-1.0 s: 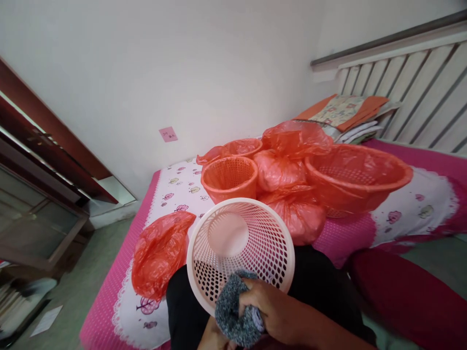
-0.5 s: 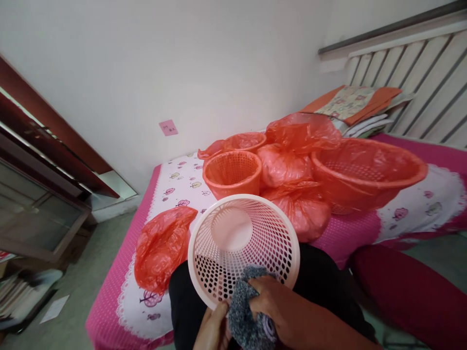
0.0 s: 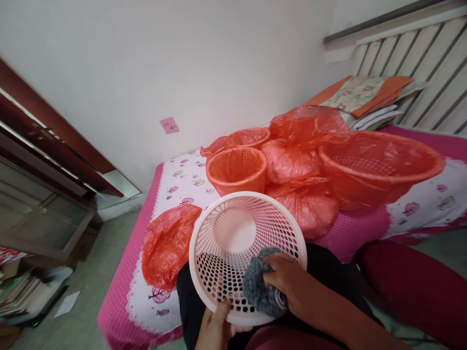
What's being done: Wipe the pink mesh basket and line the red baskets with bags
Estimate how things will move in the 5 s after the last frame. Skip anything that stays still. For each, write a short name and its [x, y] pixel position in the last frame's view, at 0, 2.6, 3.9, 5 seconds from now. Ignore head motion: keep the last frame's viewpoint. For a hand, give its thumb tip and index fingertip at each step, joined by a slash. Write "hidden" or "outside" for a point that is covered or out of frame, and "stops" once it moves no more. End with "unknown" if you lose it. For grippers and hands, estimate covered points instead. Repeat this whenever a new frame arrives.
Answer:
pale pink mesh basket: [246, 255] [251, 254] [251, 246] [249, 240]
gray speckled cleaning cloth: [263, 282] [235, 267] [249, 289] [259, 302]
left hand: [234, 295]/[221, 280] [248, 295]/[238, 276] [227, 276]/[240, 267] [236, 281]/[238, 269]
right hand: [277, 289]/[268, 296] [247, 277]/[241, 278] [259, 302]/[264, 308] [268, 295]/[264, 301]

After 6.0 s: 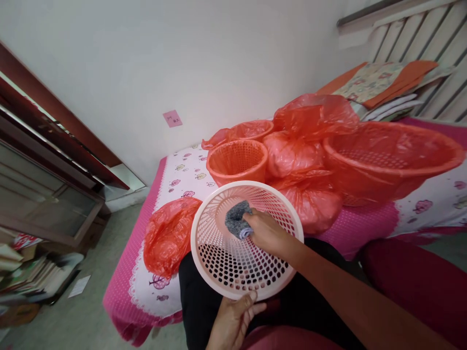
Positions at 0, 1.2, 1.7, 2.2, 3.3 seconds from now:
pale pink mesh basket: [246, 240] [255, 243] stops
gray speckled cleaning cloth: [239, 220] [234, 231] [234, 240] [234, 252] [256, 296]
left hand: [256, 290]/[247, 269] [258, 292]/[250, 274] [258, 293]/[248, 274] [255, 293]/[243, 272] [262, 308]/[249, 271]
right hand: [253, 230]/[244, 226] [239, 236]/[236, 230] unknown

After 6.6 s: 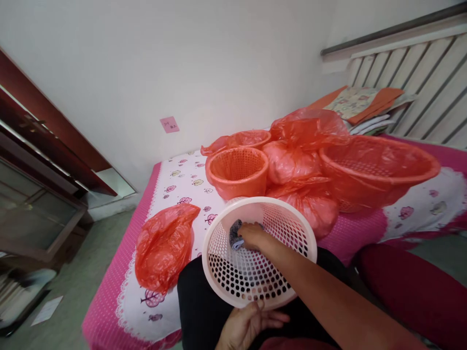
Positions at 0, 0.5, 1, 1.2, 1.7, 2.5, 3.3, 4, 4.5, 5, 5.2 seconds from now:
gray speckled cleaning cloth: [236, 234] [236, 239] [236, 244] [238, 252] [246, 277] [251, 293] [249, 227] [240, 242] [247, 261] [255, 286] [267, 300]
left hand: [262, 300]/[277, 296] [265, 299]/[283, 302] [270, 312]/[282, 306] [270, 311]/[283, 305] [268, 308]/[282, 306] [267, 307]/[272, 290] [266, 312]/[263, 305] [265, 309]/[260, 298] [261, 306]/[256, 294] [263, 304]/[261, 291] [263, 304]/[260, 294]

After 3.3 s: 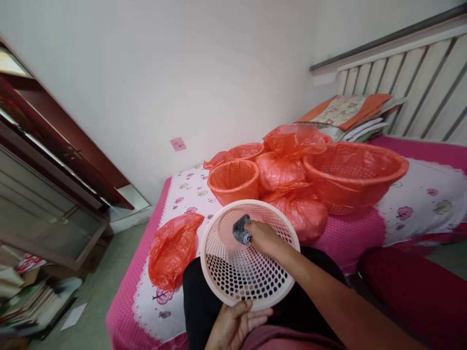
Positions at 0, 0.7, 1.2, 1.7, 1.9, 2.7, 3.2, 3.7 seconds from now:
pale pink mesh basket: [249, 254] [254, 252] [249, 250] [249, 248] [249, 247] [249, 243] [248, 246] [250, 254]
gray speckled cleaning cloth: [242, 229] [238, 245] [242, 260] [247, 280] [255, 290] [250, 299] [248, 304] [260, 274]
left hand: [253, 300]/[254, 297] [253, 299]/[252, 292] [250, 296]/[248, 288] [250, 293]/[252, 285] [250, 292]/[250, 286] [236, 278]/[240, 275] [241, 287]/[252, 287] [251, 290]/[250, 288]
right hand: [253, 237]/[246, 237] [238, 252]/[241, 247] [254, 266]/[247, 267] [258, 297]/[253, 294] [265, 300]/[259, 303] [257, 298]/[256, 302] [258, 307]/[253, 308] [265, 284]/[259, 278]

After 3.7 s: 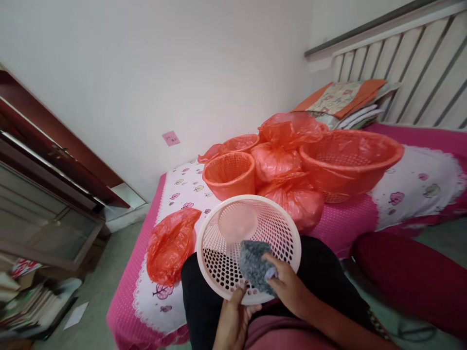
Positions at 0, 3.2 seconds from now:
pale pink mesh basket: [247, 247] [237, 242]
gray speckled cleaning cloth: [257, 265] [297, 255]
left hand: [249, 282]/[248, 280] [224, 278]/[229, 278]
right hand: [263, 275]/[256, 270] [292, 239]/[281, 231]

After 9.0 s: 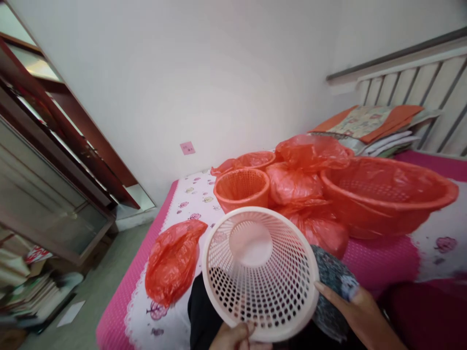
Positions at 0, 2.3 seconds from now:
gray speckled cleaning cloth: [333, 291] [249, 308]
left hand: [253, 325]/[251, 296] [271, 341]/[266, 310]
right hand: [316, 280]/[315, 268] [255, 327]/[249, 321]

